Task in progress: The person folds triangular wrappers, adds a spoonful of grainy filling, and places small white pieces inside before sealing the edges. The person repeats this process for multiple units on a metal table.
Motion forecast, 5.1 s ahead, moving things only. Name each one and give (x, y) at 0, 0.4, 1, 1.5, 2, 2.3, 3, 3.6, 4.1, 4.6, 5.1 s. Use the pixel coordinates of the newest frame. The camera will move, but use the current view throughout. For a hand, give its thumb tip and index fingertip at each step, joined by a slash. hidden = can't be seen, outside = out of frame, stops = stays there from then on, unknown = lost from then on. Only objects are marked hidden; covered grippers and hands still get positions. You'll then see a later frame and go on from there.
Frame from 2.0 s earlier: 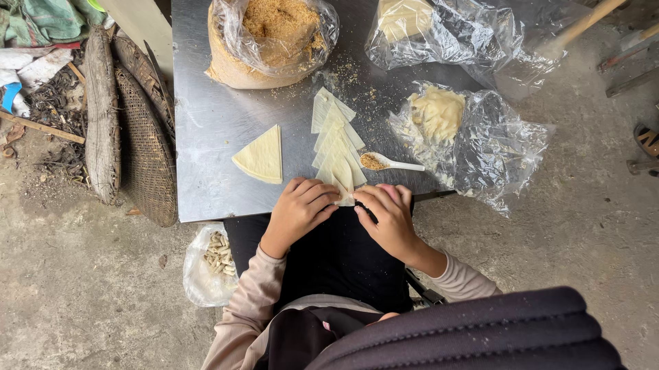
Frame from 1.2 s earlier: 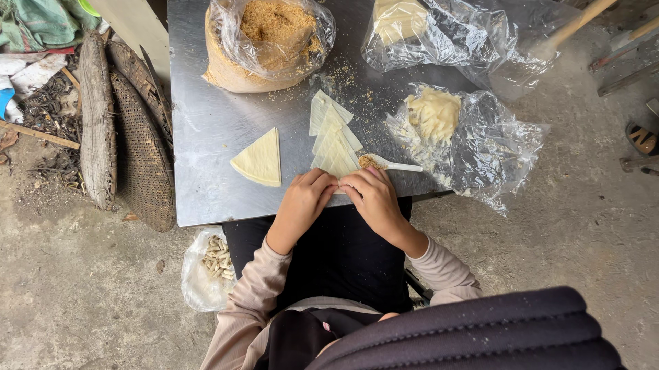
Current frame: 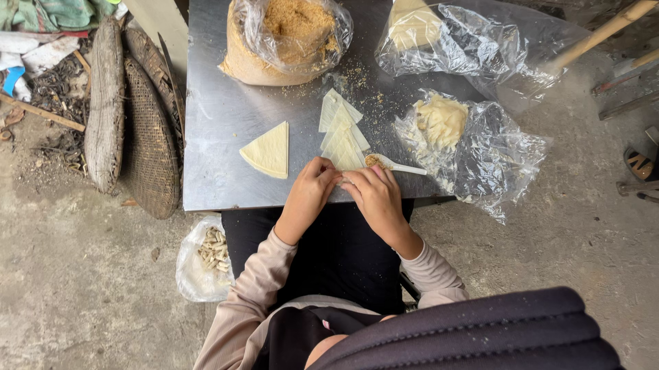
white plastic spoon: (394, 165) (394, 165) (394, 165) (394, 165) (394, 165) (394, 165) (394, 165) (394, 165) (376, 176) (394, 167) (373, 170)
thin triangular pastry wrapper: (341, 178) (341, 171) (342, 165) (341, 159) (345, 154) (350, 143) (354, 141) (318, 197) (182, 269) hidden hidden
thin triangular pastry wrapper: (343, 156) (343, 156) (343, 156) (343, 156) (343, 156) (343, 156) (343, 156) (343, 156) (343, 156) (343, 156) (351, 175)
left hand: (341, 180)/(340, 173) (341, 177)/(338, 172) (341, 170)/(340, 164) (340, 165)/(339, 158) (334, 180)/(332, 177) (333, 183)/(332, 179) (334, 181)/(329, 177) (311, 204)/(314, 189) (191, 260)/(183, 262) (278, 236)/(273, 232) (333, 178)/(333, 173)
right hand: (343, 184)/(347, 174) (346, 177)/(346, 164) (347, 170)/(344, 162) (346, 170)/(347, 157) (357, 176)/(346, 151) (366, 147)/(356, 120) (351, 148)/(355, 137) (325, 203)/(324, 190) (402, 169)/(408, 160) (411, 168)/(414, 166) (393, 166)/(388, 160)

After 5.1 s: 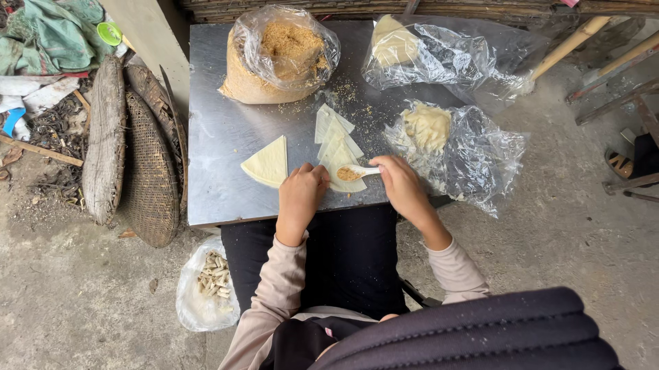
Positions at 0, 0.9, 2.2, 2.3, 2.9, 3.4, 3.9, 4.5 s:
white plastic spoon: (361, 171) (384, 146) (382, 128) stops
left hand: (325, 183)/(325, 179) (333, 182)/(336, 171) (337, 185)/(335, 181) (335, 187)/(334, 183) (335, 189)/(334, 180) (331, 177)/(331, 174) (331, 177)/(330, 171) (330, 171)/(327, 165)
right hand: (380, 168)/(375, 163) (402, 166)/(403, 157) (343, 197)/(343, 186) (344, 197)/(343, 188) (341, 188)/(341, 177) (336, 183)/(335, 173) (336, 180)/(333, 168) (336, 176)/(334, 164)

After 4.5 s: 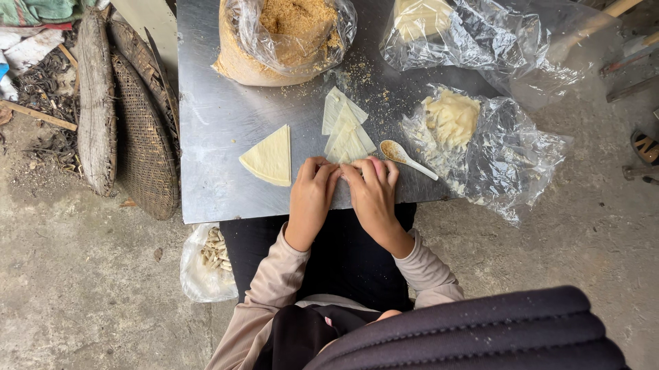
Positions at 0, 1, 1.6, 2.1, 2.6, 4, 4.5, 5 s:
white plastic spoon: (407, 159) (407, 159) (407, 159) (404, 169) (388, 171) (366, 128) (363, 171) (357, 183)
thin triangular pastry wrapper: (341, 168) (338, 161) (342, 145) (286, 197) hidden hidden hidden hidden
thin triangular pastry wrapper: (348, 150) (348, 150) (348, 150) (348, 150) (348, 150) (347, 159) (344, 188) (345, 190)
left hand: (338, 173)/(334, 165) (335, 171)/(336, 156) (335, 157)/(330, 134) (271, 210)/(273, 197) (192, 260)/(193, 262) (329, 171)/(327, 163) (324, 198)/(324, 195) (328, 197)/(326, 193)
right hand: (344, 178)/(342, 165) (349, 167)/(343, 154) (372, 152)/(378, 134) (413, 162)/(419, 153) (407, 150)/(408, 147) (384, 113)/(382, 116) (378, 164)/(378, 164) (370, 180)/(372, 175)

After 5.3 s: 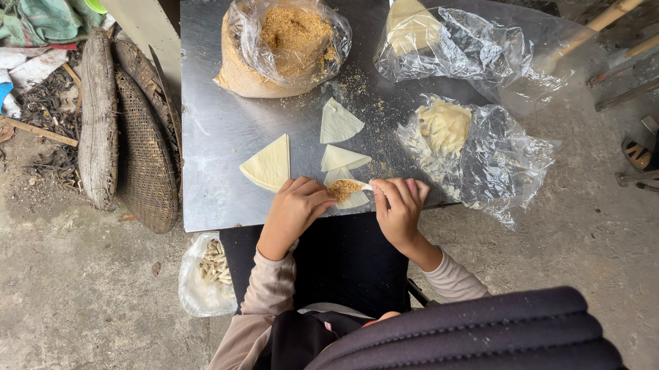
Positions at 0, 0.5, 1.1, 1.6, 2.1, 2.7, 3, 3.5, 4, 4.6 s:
white plastic spoon: (357, 187) (393, 173) stops
thin triangular pastry wrapper: (346, 195) (346, 191) (342, 189) (339, 192) (335, 191) (336, 189) (335, 187) (333, 187) (335, 182) (334, 180)
left hand: (334, 203)/(331, 198) (336, 211)/(339, 194) (332, 210)/(335, 203) (334, 206)/(333, 200) (336, 206)/(333, 196) (333, 197)/(331, 192) (333, 196)/(330, 191) (326, 179)/(325, 173) (329, 144)/(328, 143) (347, 128)/(341, 119)
right hand: (373, 185)/(374, 181) (406, 169)/(406, 168) (351, 212)/(350, 195) (343, 207)/(343, 200) (341, 196)/(342, 191) (340, 202)/(339, 192) (344, 196)/(338, 186) (340, 195)/(337, 186) (342, 193)/(336, 183) (343, 192)/(337, 181)

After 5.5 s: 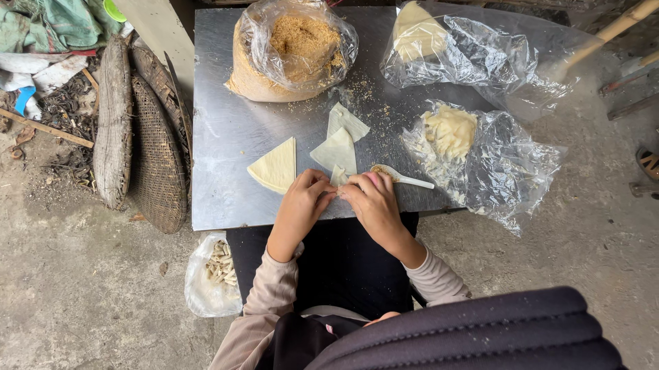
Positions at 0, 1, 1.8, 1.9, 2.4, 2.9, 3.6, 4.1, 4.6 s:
white plastic spoon: (399, 178) (399, 178) (399, 178) (399, 178) (399, 178) (396, 178) (356, 190) (357, 189) (351, 188)
thin triangular pastry wrapper: (338, 181) (337, 179) (335, 175) (334, 173) (333, 165) (333, 162) (335, 204) (197, 255) (195, 262)
thin triangular pastry wrapper: (337, 151) (337, 151) (337, 151) (337, 151) (337, 151) (337, 151) (328, 182) stops
left hand: (333, 195)/(332, 188) (332, 185)/(329, 179) (332, 183)/(332, 173) (332, 183)/(332, 171) (331, 178)/(329, 160) (328, 171)/(324, 159) (328, 214)/(326, 203) (199, 257)/(196, 247) (193, 249)/(179, 247)
right hand: (342, 196)/(342, 188) (340, 189)/(340, 180) (340, 178)/(338, 167) (340, 176)/(337, 167) (338, 168)/(336, 160) (399, 178)/(404, 171) (362, 185)/(364, 183) (364, 185)/(366, 181) (362, 186)/(360, 179)

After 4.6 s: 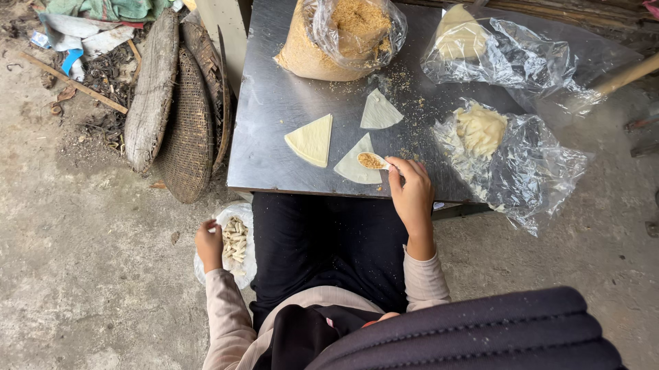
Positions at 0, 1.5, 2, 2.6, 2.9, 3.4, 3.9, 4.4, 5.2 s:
white plastic spoon: (383, 163) (409, 161) stops
left hand: (216, 213)/(203, 209) (348, 180)/(354, 171) (352, 179)/(351, 173) (345, 191)/(345, 186) (343, 180)/(343, 176) (348, 187)/(348, 178) (346, 182)/(347, 177) (348, 181)/(348, 174) (346, 177)/(346, 171)
right hand: (392, 165)/(390, 159) (372, 183)/(376, 172) (362, 183)/(367, 165) (353, 201)/(357, 181) (354, 182)/(355, 175) (355, 180)/(355, 176) (358, 171)/(360, 168) (354, 185)/(357, 176) (352, 179)/(353, 171)

